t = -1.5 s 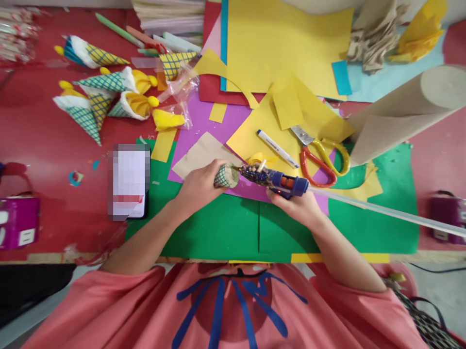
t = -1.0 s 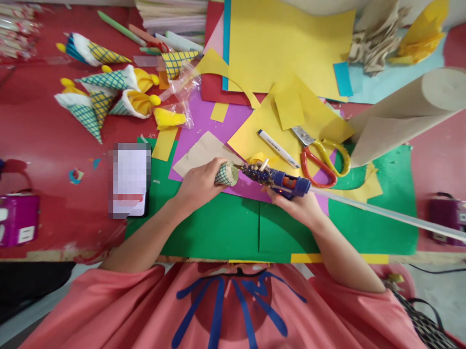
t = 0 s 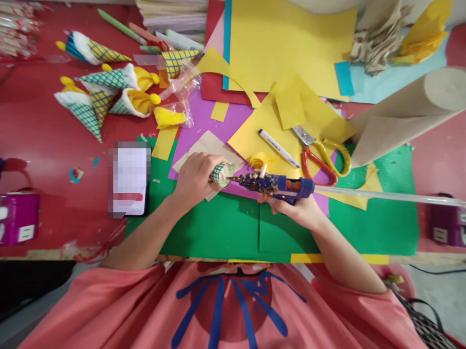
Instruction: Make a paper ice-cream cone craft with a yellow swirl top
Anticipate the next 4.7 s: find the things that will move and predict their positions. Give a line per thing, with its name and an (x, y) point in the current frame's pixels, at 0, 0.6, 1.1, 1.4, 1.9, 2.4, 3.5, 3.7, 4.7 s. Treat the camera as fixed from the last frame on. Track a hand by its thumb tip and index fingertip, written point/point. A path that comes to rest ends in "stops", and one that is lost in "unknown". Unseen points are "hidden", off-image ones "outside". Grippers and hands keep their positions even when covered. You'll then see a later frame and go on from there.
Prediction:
green crosshatched paper cone: (220, 174) (223, 175) (221, 173) (222, 174) (221, 176) (219, 174) (224, 174) (225, 174) (232, 180)
blue hot glue gun: (277, 185) (268, 190) (268, 189) (274, 182) (278, 182) (271, 189) (284, 183) stops
left hand: (215, 175)/(223, 163) (217, 178)/(226, 165) (217, 178)/(223, 165) (217, 176)/(224, 166) (220, 176)/(226, 156) (219, 173)/(224, 156) (230, 182)/(227, 165) (232, 185)/(228, 168) (243, 195)/(238, 176)
right hand: (267, 200)/(262, 200) (263, 206)/(263, 207) (267, 204)/(267, 206) (270, 198)/(269, 202) (272, 197)/(273, 200) (269, 204)/(267, 205) (274, 198)/(272, 200) stops

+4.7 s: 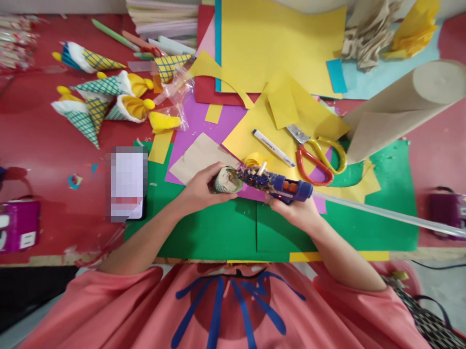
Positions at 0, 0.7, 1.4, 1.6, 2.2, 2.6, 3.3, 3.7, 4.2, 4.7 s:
green crosshatched paper cone: (226, 180) (230, 181) (228, 176) (229, 178) (226, 176) (223, 172) (222, 173) (224, 174) (221, 172) (221, 167)
left hand: (238, 196)/(233, 177) (238, 197)/(234, 173) (238, 193)/(230, 168) (238, 194)/(230, 170) (236, 191)/(223, 166) (234, 185)/(221, 163) (234, 186)/(224, 162) (234, 187)/(225, 164) (232, 183)/(220, 159) (226, 179)/(216, 152)

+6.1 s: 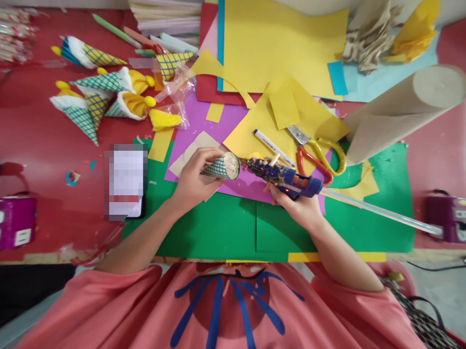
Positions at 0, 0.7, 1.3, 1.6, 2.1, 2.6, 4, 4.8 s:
green crosshatched paper cone: (223, 167) (221, 165) (223, 167) (221, 166) (216, 166) (216, 167) (217, 159) (208, 149)
blue hot glue gun: (285, 176) (282, 176) (283, 176) (281, 177) (278, 179) (277, 181) (382, 187) (382, 187)
left hand: (224, 175)/(223, 157) (227, 177)/(222, 153) (226, 177)/(223, 156) (224, 175)/(222, 154) (221, 174)/(213, 154) (223, 176)/(213, 155) (224, 170)/(219, 152) (204, 154)/(206, 141)
right hand: (271, 188)/(269, 191) (271, 189)/(276, 197) (269, 189)/(270, 194) (270, 191)/(274, 197) (269, 194)/(268, 195) (271, 197)/(273, 201) unknown

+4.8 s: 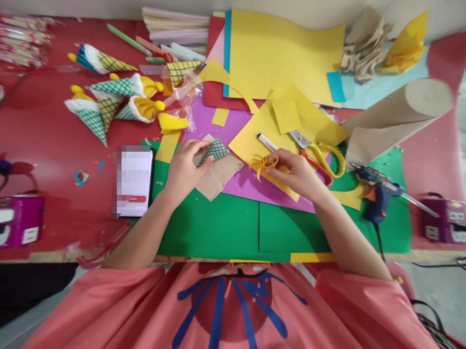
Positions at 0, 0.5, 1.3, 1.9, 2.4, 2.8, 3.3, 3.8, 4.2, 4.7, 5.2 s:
folded yellow paper swirl: (261, 165) (247, 178) (244, 179) (243, 180) (244, 182) (244, 180) (243, 182) (246, 187) (247, 190) (244, 185) (243, 180)
left hand: (210, 156)/(212, 143) (246, 195)/(242, 164) (241, 185)/(237, 174) (241, 185)/(247, 179) (240, 180)/(244, 174) (238, 184)/(243, 173) (239, 190)/(240, 163) (239, 190)/(246, 181) (240, 193)/(249, 190) (236, 189)/(242, 173) (239, 191)/(236, 161)
right hand: (265, 170)/(268, 167) (249, 182)/(252, 177) (249, 180)/(250, 181) (251, 183)/(250, 177) (252, 181)/(252, 178) (253, 178)/(253, 177) (253, 179)/(254, 182) (247, 186)/(249, 184) (250, 185)/(250, 183) (256, 178)/(254, 182) (254, 180)/(253, 180)

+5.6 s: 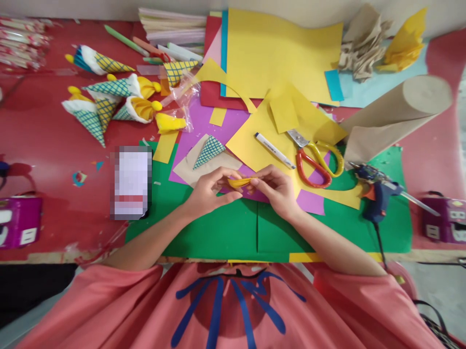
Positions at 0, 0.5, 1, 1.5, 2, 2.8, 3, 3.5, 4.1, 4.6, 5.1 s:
folded yellow paper swirl: (240, 182) (242, 185) (240, 194) (241, 183) (242, 186) (242, 192) (243, 191) (240, 186) (240, 183) (240, 185) (240, 188)
left hand: (240, 193)/(238, 180) (241, 185)/(231, 187) (241, 188)/(234, 189) (239, 193)/(241, 171) (236, 187)/(245, 175) (236, 191)/(246, 183) (237, 195)/(247, 188) (235, 190)/(247, 188) (235, 188)/(239, 172) (238, 189)/(244, 178) (236, 190)/(243, 180)
right hand: (251, 181)/(254, 181) (250, 185)/(249, 185) (253, 204)/(240, 203) (251, 180)/(250, 179) (248, 183)/(250, 181) (243, 188)/(246, 183) (244, 188)/(249, 183) (249, 182)/(249, 181) (250, 186)/(247, 184) (250, 192)/(243, 186) (246, 194)/(244, 179)

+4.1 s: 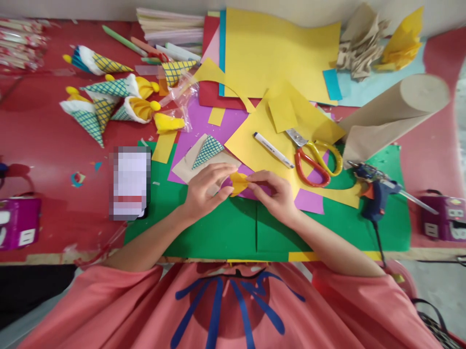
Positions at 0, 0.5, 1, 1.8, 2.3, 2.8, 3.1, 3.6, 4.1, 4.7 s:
green crosshatched paper cone: (208, 149) (208, 149) (208, 149) (208, 149) (208, 149) (208, 149) (208, 149) (208, 149) (212, 152) (231, 167)
folded yellow paper swirl: (239, 182) (238, 185) (239, 188) (241, 186) (243, 189) (246, 197) (245, 188) (240, 182) (252, 173) (266, 164)
left hand: (234, 188)/(238, 172) (236, 188)/(242, 177) (235, 189)/(241, 180) (240, 194)/(243, 177) (238, 193)/(240, 178) (237, 200)/(245, 190) (238, 193)/(243, 184) (235, 191)/(238, 171) (219, 162)/(210, 139) (230, 178)/(232, 157)
right hand: (249, 186)/(246, 183) (249, 192)/(242, 186) (245, 193)/(243, 178) (241, 193)/(243, 187) (251, 186)/(245, 184) (250, 187)/(248, 186) (253, 188)/(250, 185) (252, 187)/(248, 186) (266, 170)/(264, 170) (284, 161)/(283, 164)

